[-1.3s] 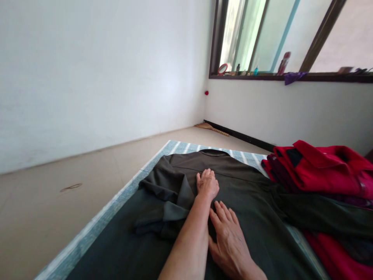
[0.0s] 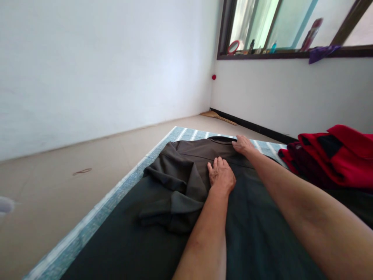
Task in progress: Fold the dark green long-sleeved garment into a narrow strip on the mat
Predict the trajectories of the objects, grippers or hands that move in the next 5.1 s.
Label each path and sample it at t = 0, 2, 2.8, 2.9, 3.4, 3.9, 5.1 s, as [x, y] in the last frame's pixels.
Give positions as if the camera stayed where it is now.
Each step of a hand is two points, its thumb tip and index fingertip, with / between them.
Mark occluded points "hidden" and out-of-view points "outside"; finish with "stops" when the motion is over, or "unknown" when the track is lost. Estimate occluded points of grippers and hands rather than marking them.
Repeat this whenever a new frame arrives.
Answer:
right hand: [232, 142]/[235, 141] [217, 155]/[216, 155] [217, 155]/[217, 152] [218, 154]/[217, 153] [231, 153]/[230, 150] [241, 158]/[236, 152] [237, 184]/[228, 166]

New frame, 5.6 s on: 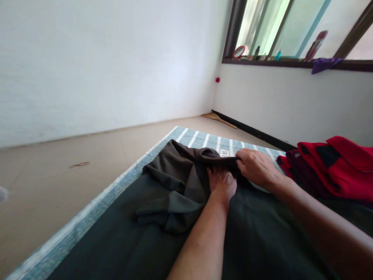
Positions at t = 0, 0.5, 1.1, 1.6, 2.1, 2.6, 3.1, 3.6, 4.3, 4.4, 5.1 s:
dark green long-sleeved garment: [210, 216] [208, 217] [208, 218] [209, 219] [211, 221] [211, 221] [207, 220] [204, 221] stops
right hand: [239, 161]/[238, 164] [239, 136]/[242, 133] [234, 151]/[235, 149] [229, 148]/[228, 150] [228, 151]/[226, 151] [226, 150]/[226, 151] [230, 156]/[229, 158] [231, 162]/[229, 158] [254, 229]/[251, 209] [261, 272]/[256, 236] outside/[260, 257]

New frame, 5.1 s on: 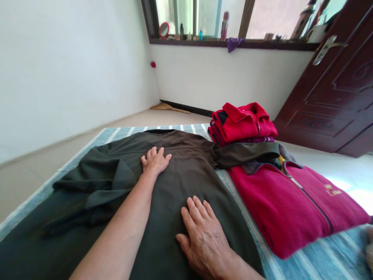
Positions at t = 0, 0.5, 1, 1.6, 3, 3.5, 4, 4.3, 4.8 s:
left hand: [169, 154]/[163, 149] [147, 146]/[147, 144] [162, 153]/[164, 153] [169, 164]/[169, 160] [173, 223]/[169, 203] [172, 223]/[169, 203] [171, 222]/[167, 202] [171, 224]/[167, 203] [187, 197]/[180, 188]
right hand: [177, 238]/[180, 209] [175, 236]/[180, 208] [176, 238]/[180, 211] [180, 235]/[181, 211] [185, 237]/[186, 215] [184, 236]/[184, 215] [184, 237]/[183, 214] [184, 237]/[184, 215] [187, 234]/[186, 211]

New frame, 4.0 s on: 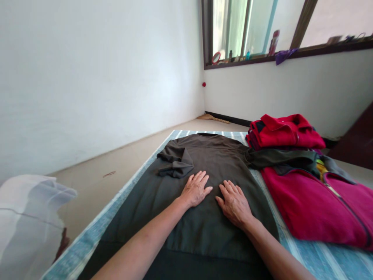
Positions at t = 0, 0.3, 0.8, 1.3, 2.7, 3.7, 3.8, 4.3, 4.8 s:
left hand: [211, 188]/[209, 177] [211, 189]/[209, 177] [223, 176]/[218, 170] [225, 174]/[220, 167] [225, 174]/[220, 167] [233, 221]/[228, 201] [232, 227]/[227, 205] stops
right hand: [218, 197]/[219, 186] [219, 197]/[219, 187] [220, 197]/[221, 185] [252, 163]/[248, 164] [245, 172]/[242, 169] [242, 198]/[237, 195] stops

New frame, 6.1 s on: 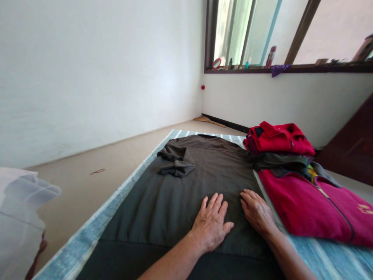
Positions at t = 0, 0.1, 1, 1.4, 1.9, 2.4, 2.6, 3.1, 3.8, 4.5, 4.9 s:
right hand: [243, 199]/[239, 195] [243, 199]/[239, 195] [244, 199]/[238, 194] [244, 199]/[238, 195] [243, 198]/[238, 194] [244, 198]/[238, 193] [243, 197]/[239, 194] [234, 160]/[230, 162] [229, 149]/[228, 151] [229, 147]/[227, 147] [230, 147]/[228, 146]

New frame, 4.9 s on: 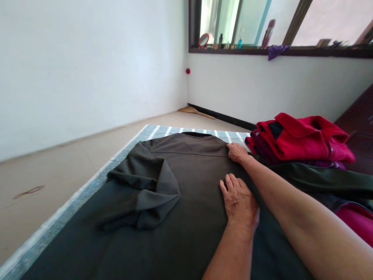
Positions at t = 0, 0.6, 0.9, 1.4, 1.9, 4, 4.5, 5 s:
dark green long-sleeved garment: [191, 218] [190, 217] [190, 217] [192, 208] stops
left hand: [247, 192]/[238, 179] [247, 191]/[239, 178] [247, 192]/[238, 178] [246, 189]/[239, 179] [243, 186]/[239, 179] [247, 153]/[237, 149] [247, 153]/[237, 149] [248, 154]/[242, 149]
right hand: [231, 151]/[227, 149] [231, 152]/[231, 149] [234, 151]/[227, 148] [246, 169]/[244, 170] [260, 245]/[250, 242] [246, 242]/[245, 224] [239, 240]/[240, 223] [244, 246]/[242, 223]

